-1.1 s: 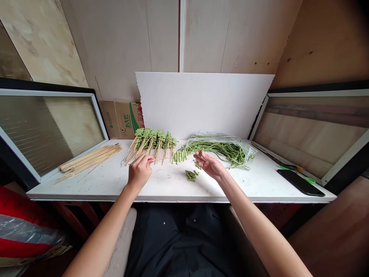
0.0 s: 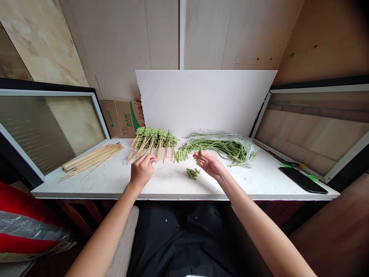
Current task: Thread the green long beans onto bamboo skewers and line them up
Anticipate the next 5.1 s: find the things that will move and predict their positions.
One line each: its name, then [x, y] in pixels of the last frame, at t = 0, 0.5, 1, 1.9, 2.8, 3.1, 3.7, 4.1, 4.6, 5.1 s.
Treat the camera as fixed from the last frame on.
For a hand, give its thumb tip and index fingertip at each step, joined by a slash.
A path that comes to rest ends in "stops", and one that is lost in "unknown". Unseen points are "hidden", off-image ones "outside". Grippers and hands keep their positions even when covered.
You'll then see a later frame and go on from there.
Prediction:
short green bean piece: [199, 155] [199, 154] [197, 155] [191, 157] [188, 154] [188, 155] hidden hidden hidden hidden
short green bean piece: hidden hidden hidden hidden [199, 171] [199, 165] [202, 153] [204, 150] [201, 152] [200, 152]
right hand: [201, 152]/[199, 153] [200, 152]/[198, 154] [198, 153]/[197, 155] [191, 157]/[192, 160] [191, 169]/[196, 170] [196, 168]/[199, 170] [202, 153]/[201, 154] [205, 150]/[202, 150] [203, 152]/[200, 151] [202, 153]/[200, 152]

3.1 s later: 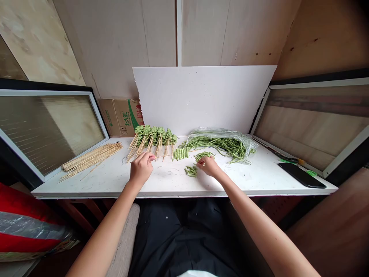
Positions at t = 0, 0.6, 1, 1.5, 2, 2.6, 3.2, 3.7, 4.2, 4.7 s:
short green bean piece: [199, 162] [201, 150] [203, 147] [200, 149] [200, 150] [199, 150] [197, 151] [195, 152] [189, 151] [188, 151]
right hand: [195, 165]/[199, 168] [201, 151]/[201, 152] [205, 147]/[202, 147] [203, 149]/[199, 149] [201, 150]/[199, 150] [201, 150]/[198, 149] [199, 149]/[198, 150] [197, 150]/[196, 152] [192, 155]/[191, 154] [188, 169]/[194, 172]

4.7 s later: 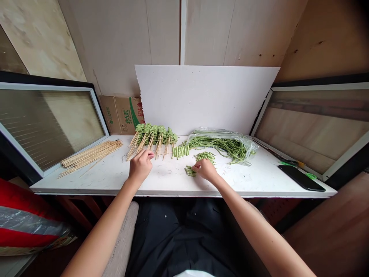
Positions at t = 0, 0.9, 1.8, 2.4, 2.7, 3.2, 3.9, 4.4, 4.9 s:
short green bean piece: [193, 168] [201, 149] [199, 150] [199, 149] [198, 152] [196, 153] [189, 150] hidden hidden
short green bean piece: hidden hidden hidden hidden hidden hidden [199, 164] [202, 161] [202, 148]
right hand: [188, 169]/[194, 171] [203, 148]/[201, 149] [201, 148]/[198, 150] [200, 149]/[199, 152] [198, 150]/[198, 153] [197, 152]/[198, 155] [194, 163]/[200, 165] [194, 162]/[198, 164] [203, 148]/[201, 148]

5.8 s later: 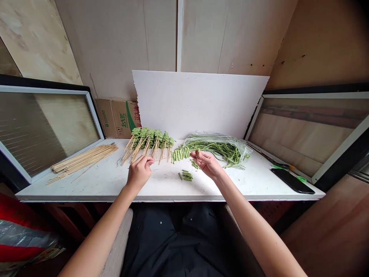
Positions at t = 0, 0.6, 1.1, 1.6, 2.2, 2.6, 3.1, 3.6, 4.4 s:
short green bean piece: [197, 153] [198, 153] [197, 153] [196, 153] [190, 156] [187, 148] hidden hidden hidden
short green bean piece: hidden hidden hidden hidden hidden hidden [182, 174] [194, 153] [193, 154]
right hand: [198, 153]/[195, 152] [198, 152]/[196, 152] [199, 151]/[196, 152] [197, 152]/[195, 153] [193, 155]/[193, 156] [183, 163]/[182, 164] [180, 173]/[179, 175] [196, 152]/[193, 152] [195, 152]/[192, 153]

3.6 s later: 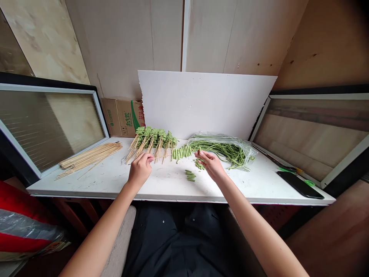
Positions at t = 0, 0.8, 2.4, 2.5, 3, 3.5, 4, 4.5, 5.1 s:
short green bean piece: [198, 153] [197, 154] [191, 153] [190, 153] hidden hidden hidden hidden hidden
short green bean piece: hidden hidden [190, 172] [189, 172] [193, 161] [197, 154] [197, 155] [196, 156] [194, 157]
right hand: [200, 152]/[197, 152] [199, 152]/[195, 153] [187, 170]/[189, 172] [188, 171]/[188, 172] [191, 162]/[191, 162] [200, 153]/[197, 154] [199, 154]/[196, 154] [198, 155]/[197, 155] [195, 156]/[195, 159]

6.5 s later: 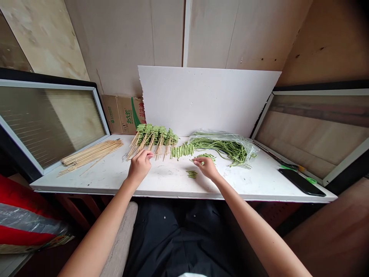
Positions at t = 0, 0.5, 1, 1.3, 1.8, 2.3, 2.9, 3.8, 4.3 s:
bamboo skewer with green bean pieces: [175, 152] [178, 155] [178, 154] [178, 154] [178, 155] [178, 156] [181, 156] [140, 149] [124, 146]
short green bean piece: [195, 160] [200, 153] [199, 153] [199, 151] [199, 154] [197, 155] [199, 153] hidden hidden
left hand: [146, 156]/[152, 157] [149, 158]/[155, 159] [148, 158]/[155, 159] [148, 158]/[154, 159] [146, 159]/[155, 159] [147, 160]/[155, 159] [153, 160]/[160, 161] unknown
right hand: [192, 162]/[193, 162] [201, 152]/[200, 154] [201, 152]/[198, 153] [201, 150]/[198, 152] [200, 151]/[197, 154] [198, 153]/[197, 156] [199, 152]/[198, 155] [197, 154]/[195, 155] [190, 158]/[190, 159]

